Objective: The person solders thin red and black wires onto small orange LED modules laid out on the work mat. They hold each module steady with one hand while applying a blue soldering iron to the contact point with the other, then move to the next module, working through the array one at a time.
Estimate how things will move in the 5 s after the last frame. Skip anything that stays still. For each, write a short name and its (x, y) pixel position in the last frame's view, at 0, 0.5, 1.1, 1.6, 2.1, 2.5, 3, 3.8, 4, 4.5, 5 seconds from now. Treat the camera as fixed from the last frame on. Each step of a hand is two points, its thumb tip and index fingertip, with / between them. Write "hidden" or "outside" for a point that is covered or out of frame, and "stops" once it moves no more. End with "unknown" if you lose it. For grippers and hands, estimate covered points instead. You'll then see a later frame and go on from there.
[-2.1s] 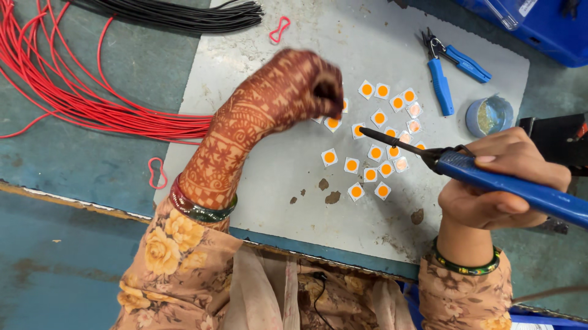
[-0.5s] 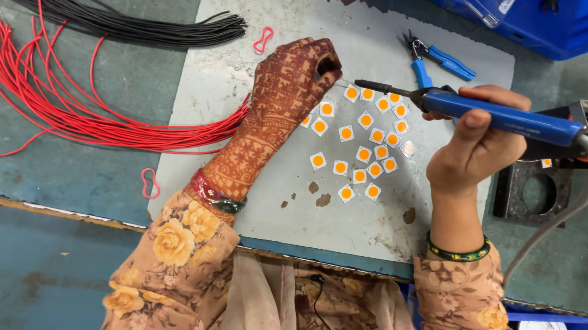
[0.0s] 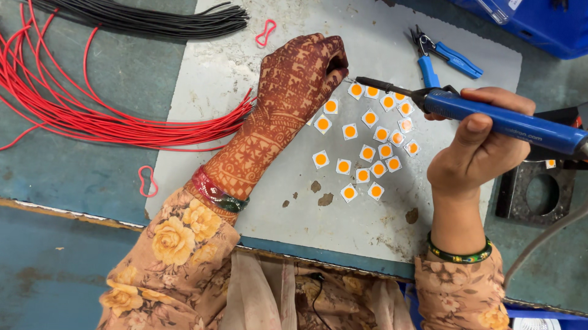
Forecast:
blue soldering iron: (473, 112) (467, 113) (479, 132) (472, 135) (469, 138) (497, 131) (492, 137) (520, 140) (502, 143) (520, 132) (506, 140)
thin silver solder wire: (348, 81) (347, 82) (351, 100) (350, 96) (340, 71) (326, 36) hidden hidden hidden hidden hidden
left hand: (346, 70)/(339, 60) (346, 72)/(339, 61) (346, 91)/(343, 80) (345, 91)/(341, 82) (338, 81)/(333, 71) (401, 163)/(418, 139) unknown
right hand: (479, 120)/(471, 97) (471, 123)/(465, 99) (491, 149)/(492, 116) (478, 146)/(478, 113) (473, 151)/(477, 120) (516, 146)/(504, 117) (507, 147)/(491, 118) (537, 156)/(512, 118) (524, 160)/(507, 126) (548, 149)/(520, 114) (521, 150)/(502, 121)

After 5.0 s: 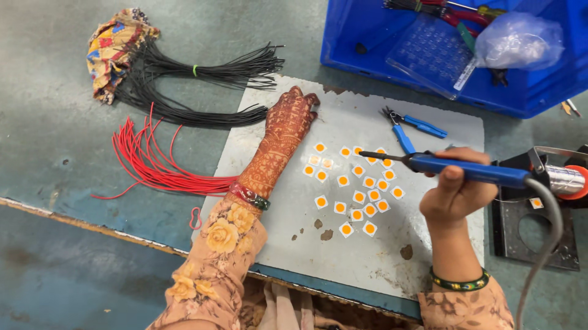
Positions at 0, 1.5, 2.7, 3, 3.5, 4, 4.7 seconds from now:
blue soldering iron: (447, 167) (415, 162) (410, 155) (389, 152) (406, 153) (394, 148) (392, 148)
thin silver solder wire: hidden (332, 147) hidden hidden (321, 135) (310, 129) (313, 130)
left hand: (322, 111)/(324, 96) (333, 150)/(332, 143) (310, 136)/(308, 129) (312, 135)/(310, 129) (321, 138)/(319, 131) (315, 127)/(314, 120) (319, 129)/(318, 123)
right hand: (451, 171)/(447, 155) (412, 168)/(419, 152) (409, 162)/(415, 143) (385, 159)/(394, 142) (406, 157)/(413, 141) (393, 153)/(399, 140) (389, 152)/(397, 139)

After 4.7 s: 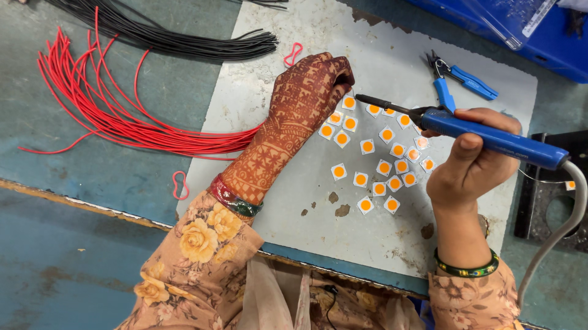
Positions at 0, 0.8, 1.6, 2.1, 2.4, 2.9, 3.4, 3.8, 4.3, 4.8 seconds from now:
blue soldering iron: (464, 130) (463, 135) (466, 139) (452, 145) (443, 146) (439, 148) (426, 158) (431, 160) (454, 156) (468, 152)
thin silver solder wire: (352, 91) (353, 93) (346, 100) (341, 104) (339, 105) (340, 105) (341, 103) (340, 105) hidden hidden
left hand: (349, 85)/(348, 77) (350, 87)/(348, 81) (333, 90)/(332, 86) (334, 93)/(333, 87) (338, 94)/(334, 86) (338, 94)/(335, 88) (336, 95)/(333, 89) (334, 94)/(332, 88) (337, 96)/(338, 91) (346, 108)/(347, 94)
right hand: (468, 139)/(465, 115) (468, 144)/(462, 122) (468, 158)/(474, 124) (450, 161)/(457, 130) (440, 162)/(448, 133) (435, 163)/(444, 135) (414, 173)/(431, 143) (417, 177)/(437, 144) (455, 174)/(466, 140) (480, 166)/(479, 137)

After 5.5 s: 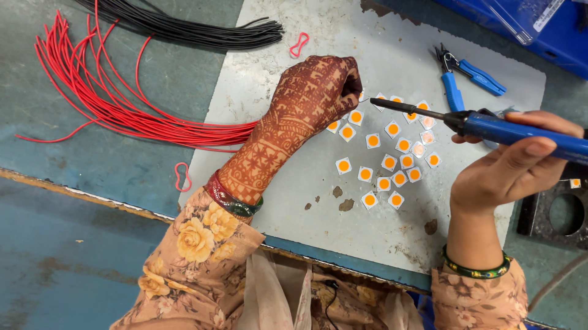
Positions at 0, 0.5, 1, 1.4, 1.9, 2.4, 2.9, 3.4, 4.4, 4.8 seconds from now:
blue soldering iron: (501, 131) (500, 132) (500, 132) (497, 132) (493, 132) (473, 141) (469, 145) (442, 168) (473, 150) (471, 153)
thin silver solder wire: (362, 101) (363, 101) (364, 101) (364, 101) (362, 99) (350, 102) (350, 103) hidden hidden hidden
left hand: (354, 98)/(351, 88) (355, 97)/(352, 89) (355, 97)/(352, 89) (357, 95)/(354, 88) (356, 93)/(353, 86) (346, 88)/(341, 81) (346, 87)/(341, 82) (345, 85)/(342, 79) (349, 103)/(348, 91) (351, 108)/(350, 92)
right hand: (543, 149)/(523, 124) (541, 150)/(520, 124) (538, 150)/(519, 124) (536, 149)/(514, 124) (529, 149)/(506, 123) (496, 157)/(482, 131) (480, 163)/(477, 130) (435, 188)/(451, 153) (487, 168)/(486, 134) (479, 176)/(484, 138)

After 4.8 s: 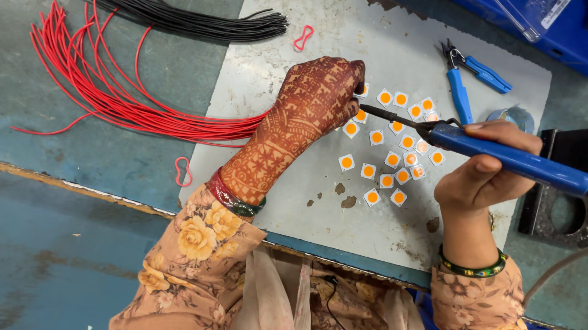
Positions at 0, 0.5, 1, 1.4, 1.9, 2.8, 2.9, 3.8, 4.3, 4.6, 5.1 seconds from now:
blue soldering iron: (476, 147) (474, 148) (470, 149) (474, 145) (491, 152) (486, 153) (482, 154) (479, 156) (475, 173) (487, 162) (477, 140)
left hand: (353, 103)/(352, 87) (353, 102)/(356, 80) (353, 100)/(355, 79) (349, 89)/(350, 74) (355, 120)/(358, 105) (353, 119)/(356, 100) (354, 116)/(356, 99) (354, 116)/(357, 95) (348, 95)/(351, 80) (348, 96)/(350, 85) (341, 95)/(340, 88)
right hand: (485, 169)/(488, 132) (479, 169)/(485, 132) (474, 166)/(480, 132) (483, 164)/(485, 129) (513, 171)/(511, 138) (507, 171)/(506, 137) (501, 174)/(503, 139) (493, 176)/(497, 141) (467, 196)/(492, 158) (505, 186)/(512, 149) (490, 159)/(484, 127)

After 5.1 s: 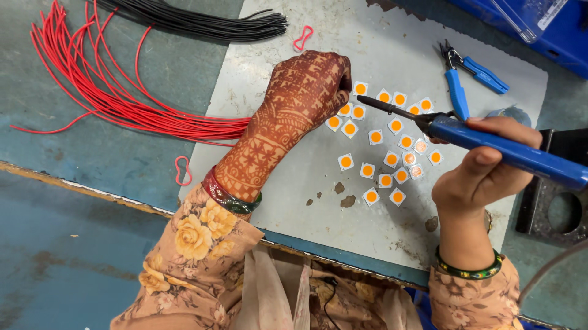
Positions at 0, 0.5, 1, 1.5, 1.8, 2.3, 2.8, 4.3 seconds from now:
blue soldering iron: (475, 140) (470, 141) (464, 142) (450, 156) (465, 148) (467, 148) (466, 149) (453, 150)
thin silver solder wire: (353, 93) hidden hidden hidden hidden hidden (344, 105) hidden
left hand: (341, 96)/(339, 88) (347, 95)/(344, 87) (346, 94)/(345, 89) (345, 77)/(341, 67) (340, 80)/(346, 65) (327, 103)/(326, 95) (335, 104)/(333, 99) (337, 104)/(334, 100)
right hand: (488, 159)/(482, 128) (480, 158)/(476, 127) (471, 158)/(471, 127) (445, 171)/(461, 138) (475, 165)/(480, 135) (478, 167)/(476, 135) (473, 166)/(471, 134) (459, 167)/(461, 134)

